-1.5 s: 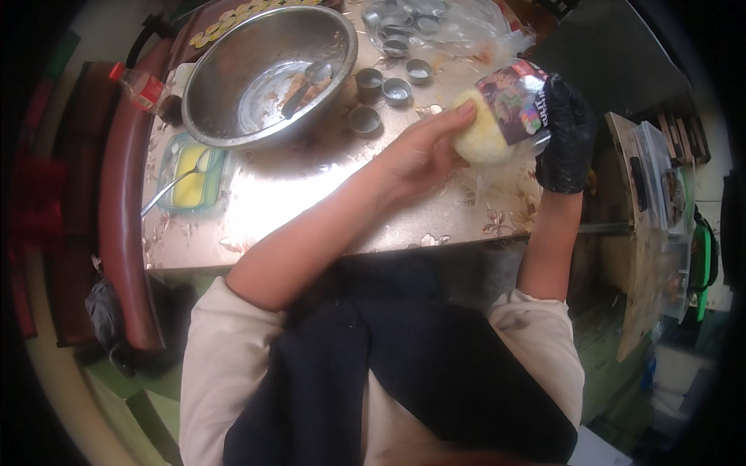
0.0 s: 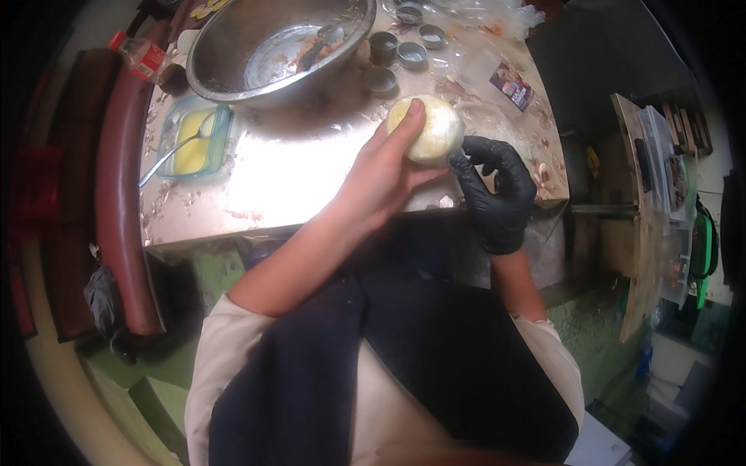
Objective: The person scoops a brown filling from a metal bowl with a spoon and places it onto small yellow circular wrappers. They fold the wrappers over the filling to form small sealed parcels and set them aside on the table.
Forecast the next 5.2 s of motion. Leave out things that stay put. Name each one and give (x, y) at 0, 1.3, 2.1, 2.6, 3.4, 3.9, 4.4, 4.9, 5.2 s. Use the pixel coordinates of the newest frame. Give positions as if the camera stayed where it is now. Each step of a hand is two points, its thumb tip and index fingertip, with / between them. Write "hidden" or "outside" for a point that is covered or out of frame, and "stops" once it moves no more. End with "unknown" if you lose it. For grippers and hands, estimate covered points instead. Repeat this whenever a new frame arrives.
stack of round yellow wrappers: (424, 128) (404, 187) (418, 170) (392, 181) (458, 193) (415, 191) (431, 186) (397, 161) (416, 148)
clear cling film: (429, 130) (426, 146) (478, 107) (459, 132) (471, 145) (455, 150) (479, 152) (547, 98) (548, 102)
left hand: (413, 100)/(435, 109) (414, 218)/(404, 134) (428, 204)/(416, 122) (407, 213)/(402, 132) (423, 214)/(445, 120) (414, 233)/(437, 132) (402, 172)/(442, 123) (341, 93)/(429, 109) (380, 81)/(438, 106)
right hand: (453, 165)/(467, 147) (436, 185)/(445, 104) (535, 80)/(517, 64) (515, 153)/(494, 68) (481, 101)/(465, 83) (480, 103)/(463, 88) (528, 90)/(498, 70) (638, 66)/(627, 53) (626, 87)/(613, 71)

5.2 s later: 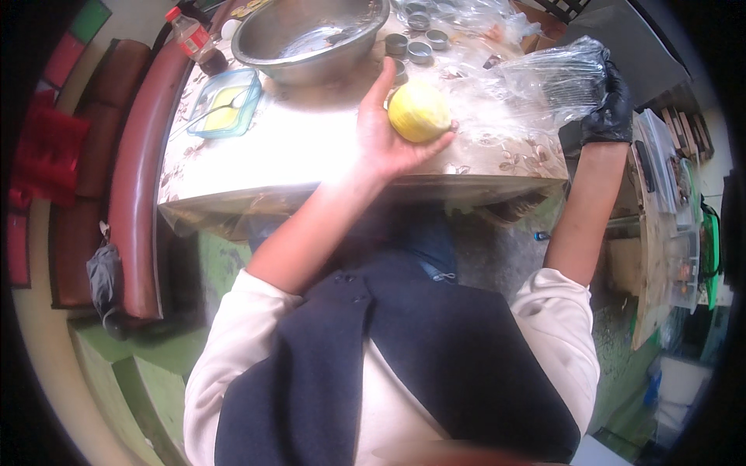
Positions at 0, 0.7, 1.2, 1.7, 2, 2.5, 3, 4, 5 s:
stack of round yellow wrappers: (418, 111) (468, 110) (458, 106) stops
clear cling film: (539, 87) (517, 154) (476, 149) stops
single round yellow wrapper: hidden hidden hidden hidden hidden hidden hidden (475, 99) (454, 91)
left hand: (390, 60)/(439, 86) (479, 132)/(457, 81) (445, 88)/(429, 74) (432, 90)/(429, 65) (425, 72)/(423, 79) (448, 101)/(441, 83) (439, 78)/(433, 80) (436, 67)/(437, 80) (440, 83)/(437, 91)
right hand: (604, 63)/(589, 50) (561, 157)/(559, 153) (483, 121)/(489, 101) (454, 124)/(459, 75) (452, 118)/(458, 70) (460, 115)/(465, 74) (465, 118)/(462, 82) (496, 82)/(492, 76) (461, 114)/(462, 101)

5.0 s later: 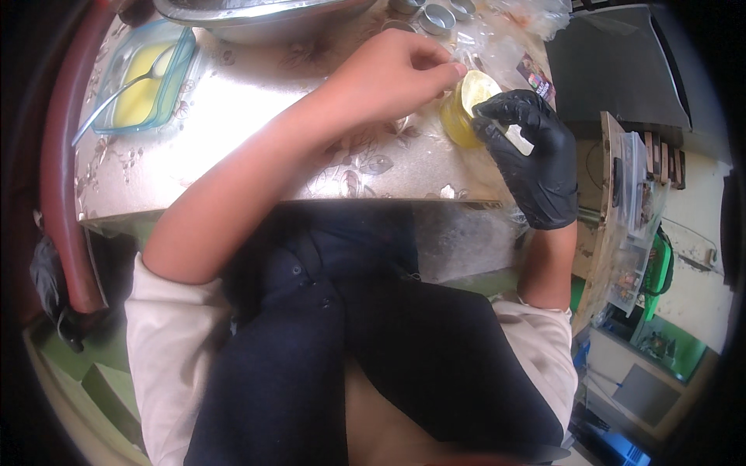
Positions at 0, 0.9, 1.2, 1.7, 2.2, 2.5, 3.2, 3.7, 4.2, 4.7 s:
single round yellow wrapper: (480, 93) (481, 94) (478, 92) (546, 90) (481, 103) (498, 105) (514, 111) (410, 100) (307, 126) (180, 156)
left hand: (465, 78)/(449, 77) (461, 107)/(434, 75) (460, 110)/(438, 77) (463, 90)/(428, 39) (476, 91)/(460, 93) (490, 87)/(480, 85) (489, 127)/(499, 96) (387, 98)/(392, 81) (291, 108)/(308, 84) (149, 146)/(179, 121)
right hand: (481, 126)/(487, 110) (489, 125)/(492, 112) (483, 126)/(488, 112) (565, 101)/(567, 87) (471, 138)/(488, 110) (510, 108)/(528, 90) (540, 116)/(562, 105) (452, 115)/(453, 87) (386, 97)/(380, 74) (346, 88)/(333, 70)

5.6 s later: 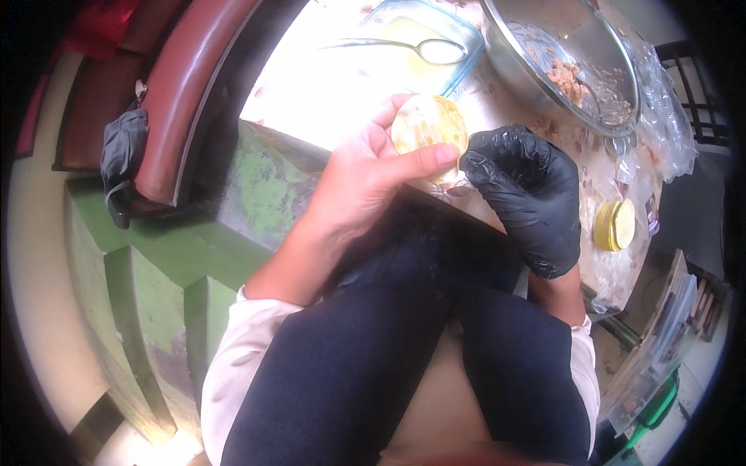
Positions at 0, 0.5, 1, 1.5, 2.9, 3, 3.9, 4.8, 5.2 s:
single round yellow wrapper: (429, 135) (435, 135) (435, 135) (417, 119) (376, 50) (375, 49) (380, 31) (398, 37) (502, 137)
left hand: (451, 154)/(432, 98) (456, 152)/(437, 93) (455, 151)/(435, 95) (411, 115)/(403, 84) (338, 42)/(359, 31) (338, 41)/(358, 31) (336, 17)/(372, 14) (355, 17)/(390, 11) (497, 104)/(518, 102)
right hand: (464, 166)/(467, 147) (471, 160)/(476, 142) (474, 158)/(477, 141) (464, 124)/(466, 104) (384, 96)/(407, 16) (379, 103)/(401, 21) (344, 85)/(360, 11) (363, 78)/(372, 11) (529, 137)/(528, 124)

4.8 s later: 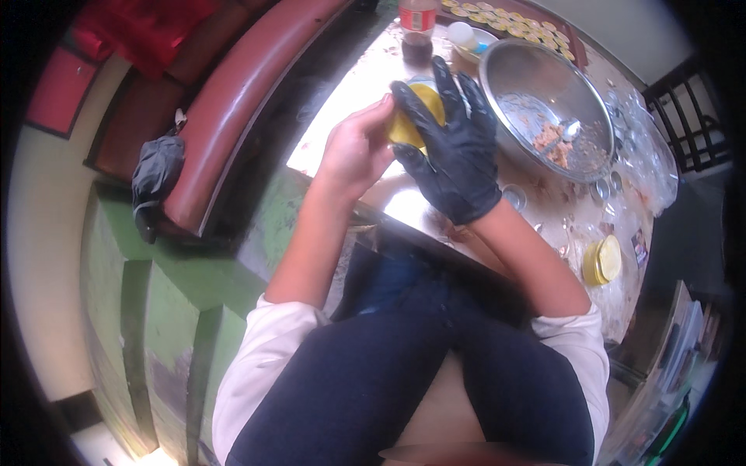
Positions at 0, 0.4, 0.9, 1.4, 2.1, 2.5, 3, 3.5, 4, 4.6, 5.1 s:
single round yellow wrapper: (417, 114) (492, 191) (504, 196) (503, 214) (513, 214) stops
large metal bowl: (545, 111) (545, 111) (545, 111) (545, 111) (554, 115) (559, 119) (553, 122) (552, 127) (545, 125) (543, 128) (542, 122)
metal spoon: (564, 135) (564, 135) (564, 135) (564, 135) (566, 134) (561, 114) (558, 119) (562, 130) (557, 137) (536, 130) (555, 131)
left hand: (387, 96)/(412, 92) (485, 166)/(505, 163) (497, 188)/(489, 163) (495, 203)/(490, 182) (550, 160)/(540, 125) (539, 103)/(534, 96) (512, 98)/(533, 105) (512, 107)/(541, 114) (511, 117)/(537, 127) (506, 110)/(506, 110) (525, 112)/(517, 115)
right hand: (392, 146)/(400, 94) (514, 190)/(515, 180) (525, 192)/(529, 186) (520, 208)/(520, 209) (563, 185)/(543, 188) (562, 180)/(549, 186) (562, 186)/(552, 184) (559, 194)/(553, 184) (560, 190)/(553, 187) (565, 189)/(555, 191) (560, 196)/(554, 188)

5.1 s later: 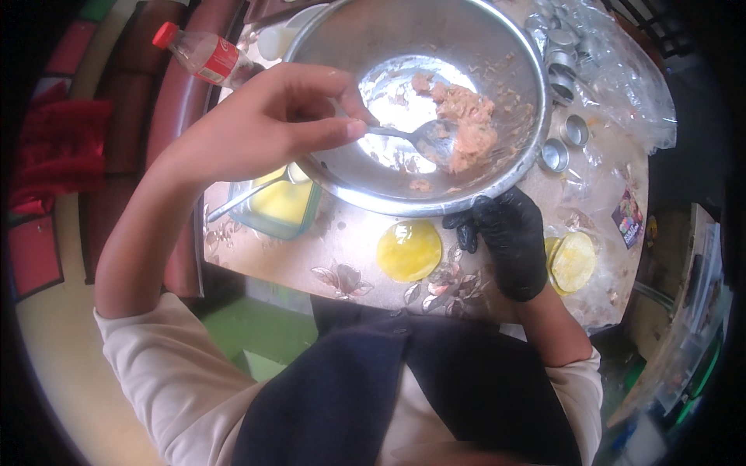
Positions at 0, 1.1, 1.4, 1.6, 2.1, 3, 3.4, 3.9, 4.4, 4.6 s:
metal spoon: (414, 136) (360, 281) (344, 274) (343, 264) (303, 233) (424, 53) (349, 236) (353, 269) (347, 260) (358, 266)
dollop of brown filling: hidden (405, 259) (415, 241) (411, 245) (410, 252) stops
left hand: (355, 131)/(353, 135) (321, 289)/(321, 277) (295, 285)/(294, 269) (289, 280)/(290, 266) (232, 269)/(235, 245) (378, 50)/(373, 40) (259, 266)/(256, 230) (315, 297)/(318, 290) (302, 293)/(300, 281) (308, 297)/(310, 286)
right hand: (470, 209)/(461, 196) (406, 256)/(412, 230) (408, 251)/(419, 225) (405, 261)/(419, 229) (427, 264)/(438, 245) (438, 251)/(445, 228) (478, 220)/(485, 213) (420, 259)/(391, 233) (426, 256)/(405, 223) (435, 249)/(416, 216)

